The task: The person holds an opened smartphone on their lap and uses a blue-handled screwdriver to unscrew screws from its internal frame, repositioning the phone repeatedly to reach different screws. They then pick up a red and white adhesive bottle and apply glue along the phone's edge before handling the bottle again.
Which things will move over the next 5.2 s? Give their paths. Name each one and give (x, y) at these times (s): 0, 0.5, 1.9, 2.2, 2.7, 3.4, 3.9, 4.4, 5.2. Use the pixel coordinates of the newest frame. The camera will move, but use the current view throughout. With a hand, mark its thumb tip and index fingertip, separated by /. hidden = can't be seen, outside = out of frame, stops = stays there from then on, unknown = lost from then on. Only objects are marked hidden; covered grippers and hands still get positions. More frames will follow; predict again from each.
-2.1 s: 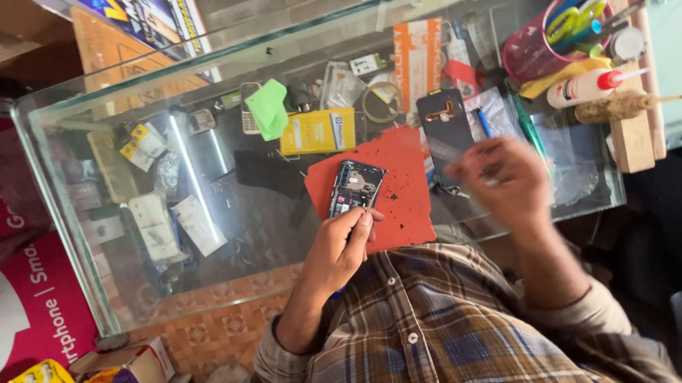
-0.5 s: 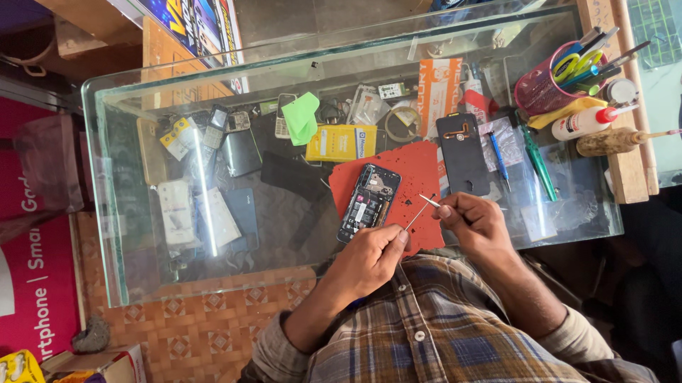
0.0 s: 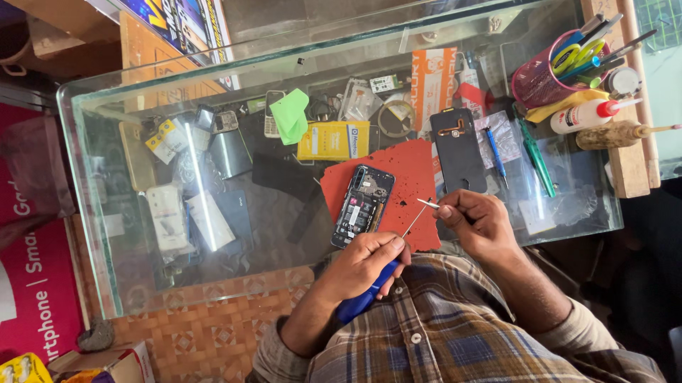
opened smartphone: (362, 206) (362, 206) (362, 206) (362, 206) (372, 190) (369, 237) (375, 245) (378, 246) (380, 248)
blue-handled electric screwdriver: (368, 289) (367, 287) (362, 239) (397, 223) (447, 227) (456, 225) (468, 224) (476, 215) (473, 212)
slim metal blade tool: (433, 205) (433, 206) hidden (518, 151) stops
left hand: (400, 241)/(405, 265) (398, 239)/(405, 266) (361, 209)/(369, 185) (403, 205)/(387, 166) (395, 197)/(352, 162) (377, 194)/(369, 184) (385, 206)/(377, 199) (399, 207)/(383, 200) (404, 210)/(387, 201)
right hand: (441, 208)/(439, 215) (441, 206)/(441, 211) (503, 157)/(519, 133) (411, 216)/(416, 179) (445, 210)/(432, 196) (456, 243)/(450, 196) (474, 236)/(462, 195) (484, 227)/(470, 189) (481, 221)/(468, 186)

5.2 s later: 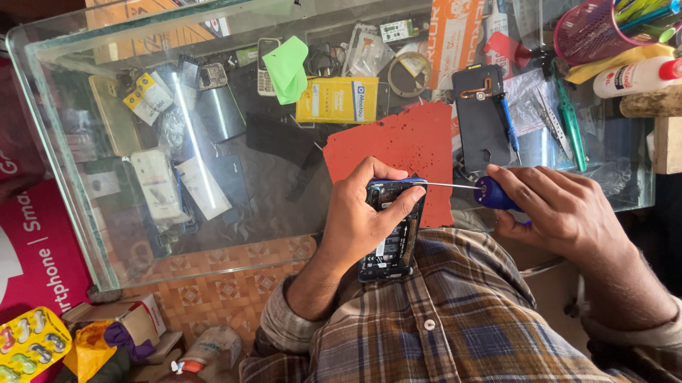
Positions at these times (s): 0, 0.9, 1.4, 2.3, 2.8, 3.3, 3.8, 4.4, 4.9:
opened smartphone: (391, 233) (395, 232) (393, 230) (388, 216) (380, 215) (388, 205) (394, 208) (399, 210) (393, 228)
blue-handled electric screwdriver: (496, 194) (482, 196) (495, 192) (468, 204) (455, 232) (454, 228) (455, 224) (456, 219) (494, 204)
left hand: (419, 191)/(399, 181) (424, 190)/(407, 180) (423, 189)/(403, 177) (391, 177)/(375, 166) (378, 189)/(371, 157) (401, 184)/(389, 160) (406, 188)/(399, 164) (412, 191)/(409, 168) (403, 192)/(396, 172)
right hand: (502, 204)/(493, 164) (486, 206)/(478, 166) (491, 204)/(493, 161) (469, 216)/(470, 173) (454, 242)/(457, 201) (451, 238)/(459, 198) (451, 232)/(461, 195) (450, 229)/(462, 190) (491, 211)/(498, 168)

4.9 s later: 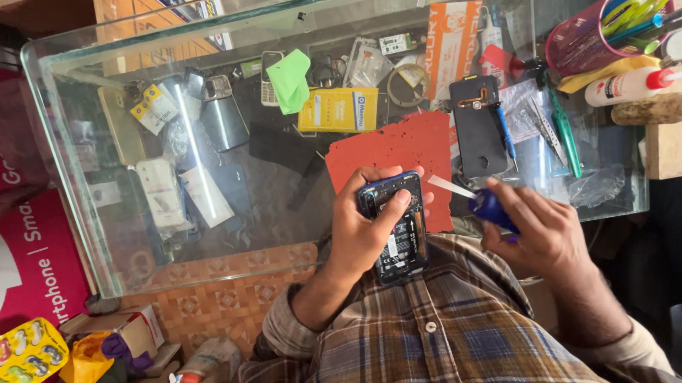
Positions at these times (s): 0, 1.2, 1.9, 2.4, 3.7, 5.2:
opened smartphone: (394, 229) (389, 239) (387, 241) (389, 241) (391, 238) (372, 225)
blue-handled electric screwdriver: (492, 209) (503, 207) (493, 210) (496, 212) (491, 205) (462, 182)
left hand: (404, 196)/(397, 177) (414, 199)/(409, 190) (410, 203)/(406, 195) (411, 204)/(406, 196) (418, 202)/(413, 192) (375, 185)/(374, 168)
right hand: (490, 215)/(495, 173) (502, 215)/(503, 178) (496, 220)/(493, 182) (501, 221)/(498, 183) (491, 218)/(487, 180) (487, 204)/(455, 146)

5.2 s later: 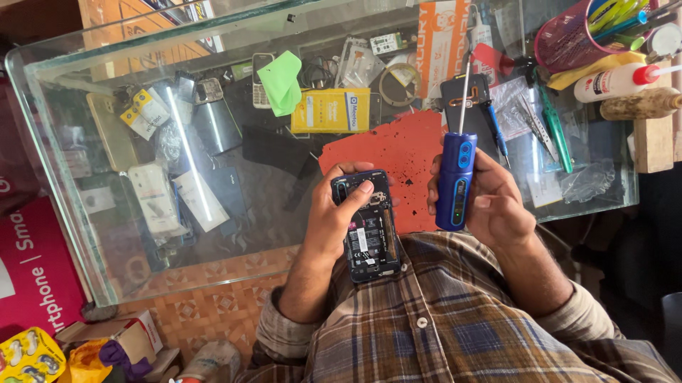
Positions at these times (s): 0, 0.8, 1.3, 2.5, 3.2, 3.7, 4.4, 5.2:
opened smartphone: (368, 226) (379, 232) (380, 232) (384, 231) (393, 233) (393, 231) (392, 230) (406, 223)
blue-handled electric screwdriver: (456, 181) (479, 200) (486, 200) (478, 197) (459, 200) (453, 203) (445, 204) (473, 182)
left hand: (370, 185)/(369, 168) (395, 196)/(399, 178) (396, 197)/(400, 180) (403, 198)/(409, 180) (417, 195)/(422, 181) (415, 194)/(419, 182) (415, 193)/(417, 180) (414, 229)/(421, 191)
right hand: (481, 202)/(448, 144) (484, 213)/(479, 174) (490, 213)/(487, 172) (476, 209)/(478, 171) (462, 210)/(459, 171) (454, 213)/(454, 173) (441, 214)/(447, 174) (450, 206)/(459, 166)

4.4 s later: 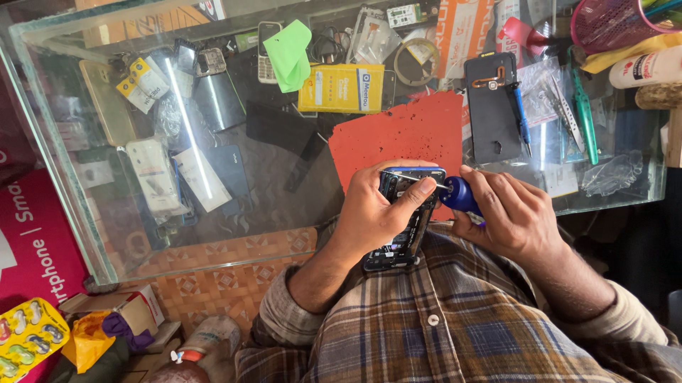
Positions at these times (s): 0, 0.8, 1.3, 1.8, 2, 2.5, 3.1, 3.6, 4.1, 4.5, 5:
opened smartphone: (405, 221) (419, 214) (396, 139) (316, 144) (321, 150) (329, 162) (323, 165) (317, 167) (317, 167) (319, 166) (334, 168)
blue-handled electric screwdriver: (461, 196) (493, 173) (476, 182) (453, 208) (453, 213) (449, 216) stops
left hand: (432, 183)/(434, 169) (429, 222)/(437, 181) (360, 201)/(387, 132) (334, 139)/(321, 122) (343, 150)/(321, 130) (355, 161)/(338, 143) (352, 168)/(330, 148) (348, 171)/(327, 153) (346, 172)/(329, 157) (346, 172)/(329, 156) (360, 171)/(344, 155)
right hand: (456, 206)/(467, 164) (466, 197)/(479, 156) (440, 179)/(464, 156) (448, 221)/(448, 181) (450, 229)/(452, 188) (446, 230)/(453, 190) stops

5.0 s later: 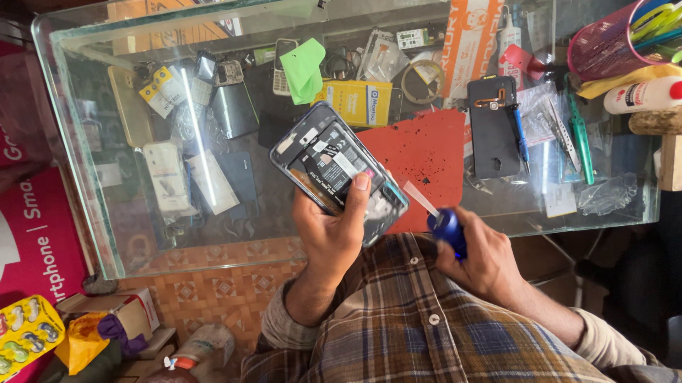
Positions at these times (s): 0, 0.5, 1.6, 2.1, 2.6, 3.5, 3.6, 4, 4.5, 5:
opened smartphone: (339, 173) (325, 172) (318, 167) (346, 175) (370, 186) (382, 194) (385, 196) (395, 202) (395, 202) (403, 208)
blue-handled electric screwdriver: (449, 230) (444, 235) (438, 244) (447, 233) (450, 229) (452, 227) (452, 227) (456, 221) (453, 221) (460, 214)
left hand: (363, 177)/(349, 162) (349, 178)/(335, 159) (342, 169)/(327, 154) (367, 181)/(358, 161) (393, 195)/(384, 175) (404, 206)/(399, 190) (406, 208)/(403, 192) (414, 213)/(410, 198) (414, 214)/(411, 199) (421, 220)/(413, 202)
right hand: (443, 242)/(453, 207) (442, 248)/(447, 206) (438, 253)/(441, 213) (444, 244)/(450, 204) (444, 241)/(453, 202) (446, 240)/(457, 203) (447, 239)/(457, 202) (449, 233)/(461, 198) (448, 233)/(460, 198) (453, 226)/(466, 191)

